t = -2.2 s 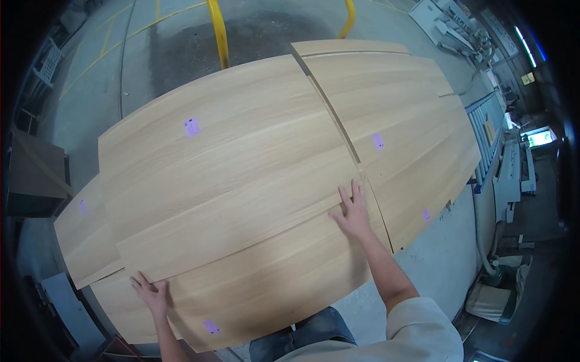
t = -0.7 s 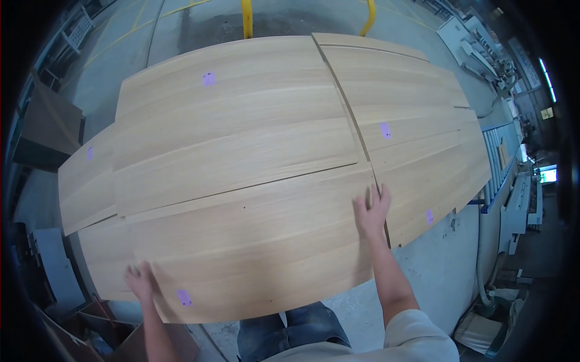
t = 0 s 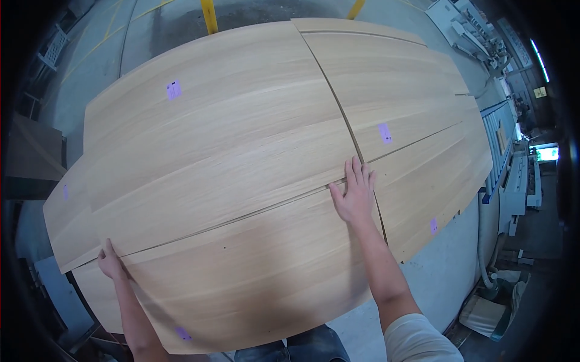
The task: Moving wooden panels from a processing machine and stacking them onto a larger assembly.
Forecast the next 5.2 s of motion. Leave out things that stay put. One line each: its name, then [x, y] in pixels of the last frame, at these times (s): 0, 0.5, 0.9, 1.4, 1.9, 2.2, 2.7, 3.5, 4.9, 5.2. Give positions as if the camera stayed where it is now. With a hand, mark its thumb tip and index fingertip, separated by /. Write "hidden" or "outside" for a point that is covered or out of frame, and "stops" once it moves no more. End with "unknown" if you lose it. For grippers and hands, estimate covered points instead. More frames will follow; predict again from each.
wide light wood panel with purple label: [207, 134] [212, 135] [211, 134] [212, 131] [207, 125] [209, 126] [195, 129] [195, 104] stops
left hand: [108, 241]/[105, 249] [115, 250]/[103, 252] [115, 252]/[103, 250] [117, 252]/[105, 250] [111, 232]/[99, 245] [117, 234]/[104, 245] [121, 234]/[105, 234] [227, 357]/[213, 352] outside outside
right hand: [332, 186]/[348, 162] [357, 170]/[367, 153] [370, 163]/[370, 149] [371, 166]/[373, 151] [351, 149]/[357, 135] [353, 158]/[355, 144] [355, 162]/[356, 149] [279, 270]/[287, 244] outside outside

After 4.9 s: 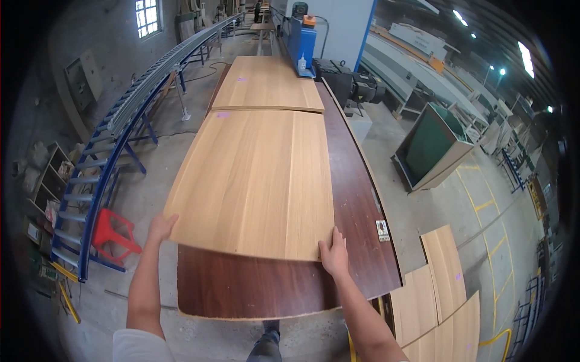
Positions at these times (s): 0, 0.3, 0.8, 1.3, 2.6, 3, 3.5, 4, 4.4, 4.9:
squarish light wood panel with corner label: [254, 176] [260, 265] outside outside outside outside outside [433, 341] [422, 307] [418, 292]
left hand: [181, 217]/[172, 216] [170, 306]/[161, 304] [196, 360]/[189, 353] [196, 318]/[191, 309] [413, 353]/[397, 351] [418, 347]/[406, 341] [416, 336]/[410, 328] [398, 334]/[391, 334] [402, 273]/[395, 264] [392, 242]/[389, 231]
right hand: [326, 244]/[341, 229] [334, 331]/[356, 320] outside/[360, 360] outside outside outside outside outside [383, 349]/[373, 344] [399, 346]/[409, 349]

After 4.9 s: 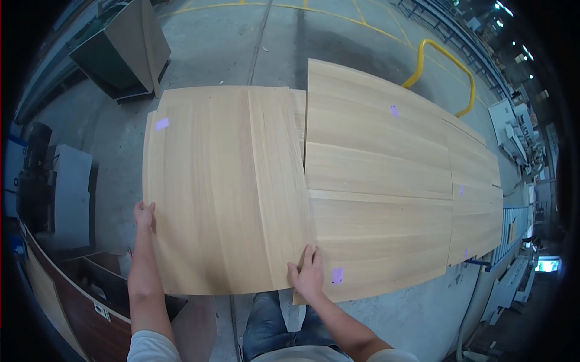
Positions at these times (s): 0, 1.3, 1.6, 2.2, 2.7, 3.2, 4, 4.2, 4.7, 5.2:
squarish light wood panel with corner label: [231, 186] [220, 191] [216, 168] stops
rectangular light wood panel with side label: [47, 294] [47, 294] [47, 294] [47, 294] [58, 309] [84, 341] outside [164, 345] [187, 342] [235, 357]
left hand: [154, 202]/[144, 199] [199, 225]/[197, 215] outside [92, 354]/[95, 361] [99, 357]/[99, 359] outside outside outside [112, 361]/[112, 360] outside/[121, 357]
right hand: [292, 265]/[310, 246] [307, 232]/[317, 214] [261, 229]/[269, 209] [63, 284]/[57, 267] [67, 278]/[63, 265] [111, 319]/[106, 309] outside/[233, 360] outside/[235, 359] outside outside

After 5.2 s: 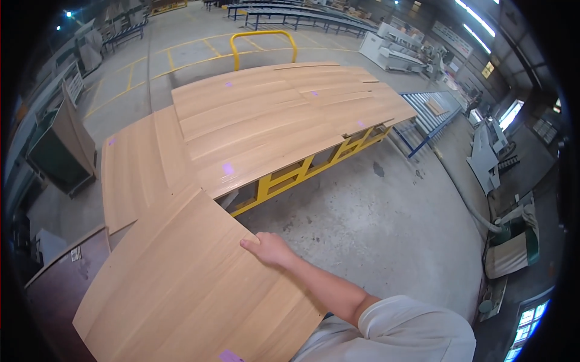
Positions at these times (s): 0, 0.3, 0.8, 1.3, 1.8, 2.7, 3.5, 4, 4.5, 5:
rectangular light wood panel with side label: [195, 290] [240, 267] [369, 185] [416, 134] [424, 127] [399, 93] [381, 97] [384, 92] [373, 99] [374, 100]
left hand: [107, 352]/[110, 357] [120, 355]/[120, 357] [189, 280]/[186, 289] [330, 109]/[316, 121] [383, 99]/[374, 104] [365, 79]/[357, 80] [375, 116]/[367, 113] [380, 117]/[372, 111] [377, 113]/[369, 112] [378, 110]/[369, 108]
right hand: [243, 242]/[255, 244] [315, 217]/[320, 223] [422, 182]/[417, 187] [455, 182]/[452, 189] [460, 182]/[459, 191] [432, 126]/[430, 132] [410, 123]/[408, 127] [404, 102]/[405, 102] [392, 94]/[391, 93] [391, 92]/[390, 91]

